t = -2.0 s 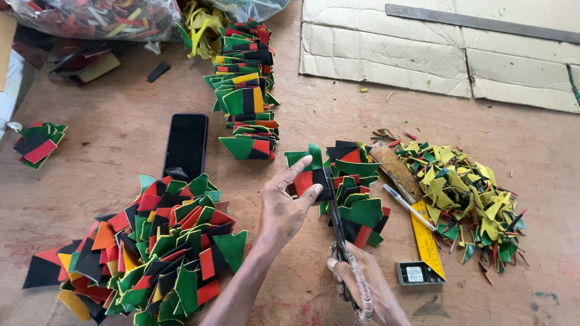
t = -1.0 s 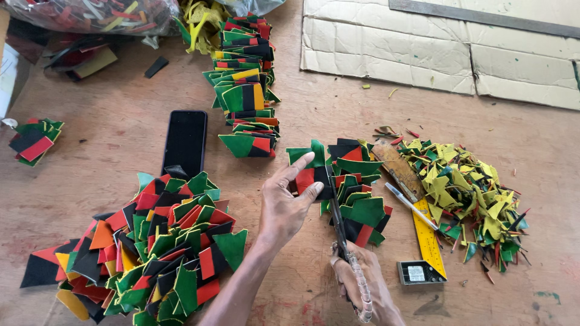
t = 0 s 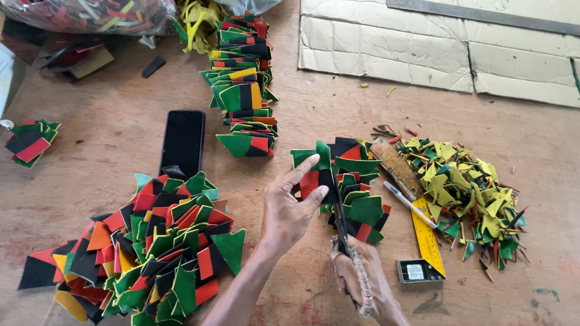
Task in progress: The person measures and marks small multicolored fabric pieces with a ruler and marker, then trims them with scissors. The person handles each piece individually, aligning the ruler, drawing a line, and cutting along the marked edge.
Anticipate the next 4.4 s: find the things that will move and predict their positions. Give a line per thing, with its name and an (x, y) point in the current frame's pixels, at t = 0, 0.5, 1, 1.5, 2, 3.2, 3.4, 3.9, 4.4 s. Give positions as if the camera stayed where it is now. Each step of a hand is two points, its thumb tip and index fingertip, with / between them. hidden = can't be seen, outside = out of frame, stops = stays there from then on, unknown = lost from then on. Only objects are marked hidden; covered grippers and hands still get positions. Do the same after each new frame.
notched green fabric piece with red and black blocks: (314, 172) (312, 174) (319, 192) (322, 193) (324, 193) (328, 204) (328, 204) (329, 205) (331, 207)
left hand: (326, 190)/(317, 156) (326, 191)/(315, 157) (332, 211)/(326, 173) (333, 214)/(328, 173) (336, 216)/(331, 174) (339, 216)/(339, 178) (339, 217)/(338, 178) (338, 216)/(337, 180) (342, 221)/(338, 186)

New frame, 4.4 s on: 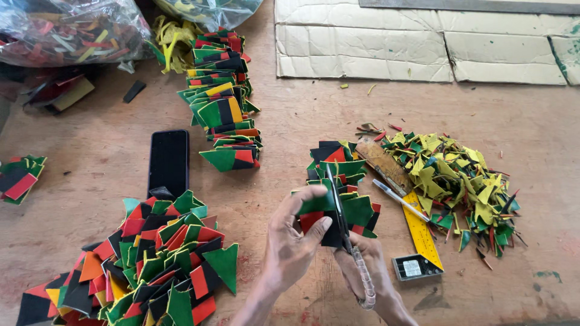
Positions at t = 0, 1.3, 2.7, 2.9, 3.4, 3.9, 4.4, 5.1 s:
large scissors with wrapped handles: (345, 237) (342, 234) (333, 245) (333, 245) (337, 244) (339, 241) (338, 239) (332, 253)
notched green fabric piece with red and black blocks: (317, 211) (288, 188) (293, 177) (293, 177) (298, 175) (304, 180) (306, 182) (263, 192)
left hand: (329, 224)/(322, 189) (289, 199)/(278, 174) (308, 195)/(296, 168) (308, 194)/(296, 167) (313, 195)/(300, 167) (318, 202)/(306, 172) (319, 204)/(308, 174) (246, 206)/(261, 185)
right hand: (335, 248)/(335, 255) (328, 246)/(334, 254) (323, 256)/(326, 260) (322, 252)/(326, 258) (329, 257)/(329, 259) (325, 248)/(328, 251) (327, 249)/(329, 256) (326, 272)/(338, 276)

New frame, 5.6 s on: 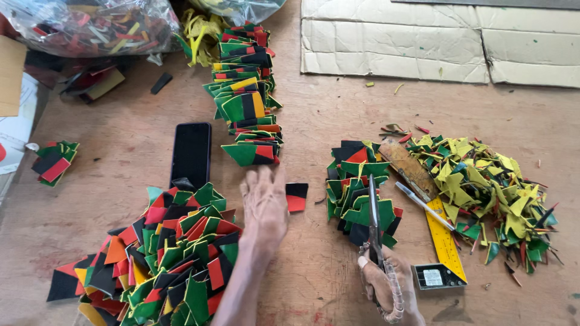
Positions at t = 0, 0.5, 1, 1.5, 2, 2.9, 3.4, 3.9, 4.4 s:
large scissors with wrapped handles: (376, 245) (377, 244) (373, 244) (375, 243) (393, 256) (406, 250) (363, 249) (357, 249) (358, 247)
notched green fabric piece with red and black blocks: (290, 197) (281, 196) (277, 184) (258, 161) stops
pointed green fabric piece with black and red end: (370, 219) (370, 219) (370, 219) (370, 219) (375, 219) (376, 213) (324, 178) stops
left hand: (270, 196)/(281, 165) (319, 231)/(322, 231) (268, 196)/(271, 181) (274, 177)/(266, 151) (365, 228)/(363, 192) (361, 214)/(352, 199) (338, 194)/(325, 167) (337, 193)/(327, 162) (339, 192)/(328, 162)
right hand: (361, 260)/(364, 266) (361, 259)/(365, 267) (359, 259)/(362, 265) (361, 258)/(364, 265) (365, 265)/(369, 273) (379, 261)/(384, 271) (348, 263)/(350, 261) (343, 258)/(347, 260) (344, 256)/(347, 260)

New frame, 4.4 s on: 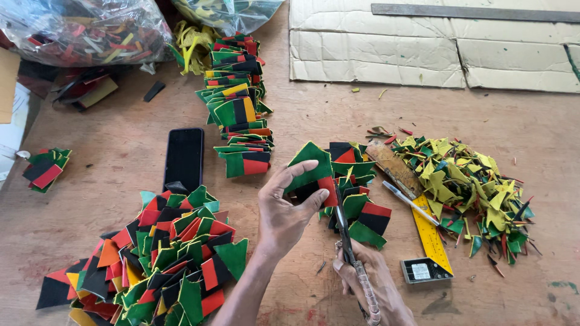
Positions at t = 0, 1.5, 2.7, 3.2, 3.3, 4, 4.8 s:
large scissors with wrapped handles: (348, 248) (349, 249) (352, 243) (353, 237) stops
pointed green fabric piece with black and red end: (311, 176) (314, 175) (321, 182) (326, 186) (326, 187) (326, 191) (329, 201)
left hand: (327, 193)/(316, 164) (326, 194)/(317, 164) (331, 199)/(325, 171) (335, 207)/(330, 176) (336, 208)/(331, 177) (337, 211)/(331, 180) (337, 215)/(334, 188)
right hand: (335, 257)/(338, 261) (340, 262)/(339, 264) (339, 253)/(341, 260) (338, 245)/(341, 251) (337, 244)/(341, 250) (337, 245)/(340, 256) (343, 241)/(343, 252)

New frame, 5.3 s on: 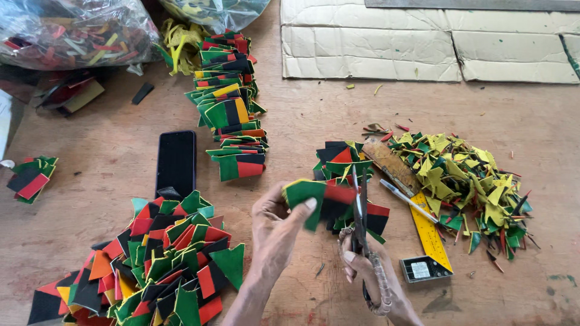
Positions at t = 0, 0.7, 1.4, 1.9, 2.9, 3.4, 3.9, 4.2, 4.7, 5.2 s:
large scissors with wrapped handles: (361, 235) (345, 246) (345, 243) (346, 244) (346, 250) (348, 246) stops
pointed green fabric piece with black and red end: (317, 203) (310, 184) (313, 185) (312, 185) (309, 190) (317, 197) (316, 195) (315, 195) (322, 204) (320, 205)
left hand: (313, 203)/(310, 186) (317, 201)/(307, 170) (323, 202)/(315, 170) (322, 202)/(314, 169) (323, 201)/(316, 171) (330, 207)/(322, 172) (329, 206)/(320, 171) (329, 205)/(320, 171) (334, 217)/(327, 181) (332, 218)/(325, 180)
right hand: (345, 251)/(347, 252) (332, 262)/(334, 262) (331, 254)/(337, 259) (333, 253)/(338, 259) (336, 261)/(335, 265) (334, 256)/(338, 258) (336, 255)/(339, 261) (337, 254)/(340, 264) (332, 248)/(339, 253) (334, 249)/(337, 257)

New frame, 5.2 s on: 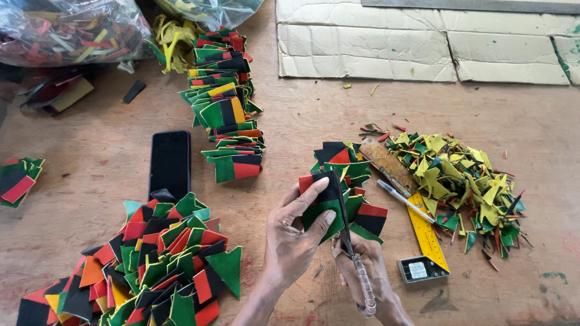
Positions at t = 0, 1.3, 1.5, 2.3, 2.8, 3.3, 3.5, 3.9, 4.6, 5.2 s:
large scissors with wrapped handles: (348, 242) (364, 243) (361, 243) (381, 251) (383, 250) (376, 246) (354, 241) (340, 243) (339, 239) (345, 240)
pointed green fabric piece with black and red end: (322, 204) (242, 170) stops
red, black and green striped fabric piece: (369, 224) (369, 224) (369, 224) (370, 226) (325, 195) (307, 189) (302, 186) (290, 183) (302, 186) (308, 187)
left hand: (334, 217)/(326, 179) (248, 187)/(260, 171) (239, 169)/(239, 139) (360, 237)/(367, 217) (313, 197)/(303, 190) (319, 200)/(311, 177) (315, 195)/(306, 171) (308, 193)/(291, 162) (318, 196)/(304, 165) (322, 195)/(308, 161)
right hand: (334, 248)/(337, 256) (350, 258)/(352, 263) (350, 260)/(350, 263) (365, 263)/(367, 271) (367, 262)/(371, 274) (356, 255)/(358, 264) (341, 260)/(346, 262) (329, 262)/(335, 256) (328, 253)/(335, 254) (336, 252)/(337, 255)

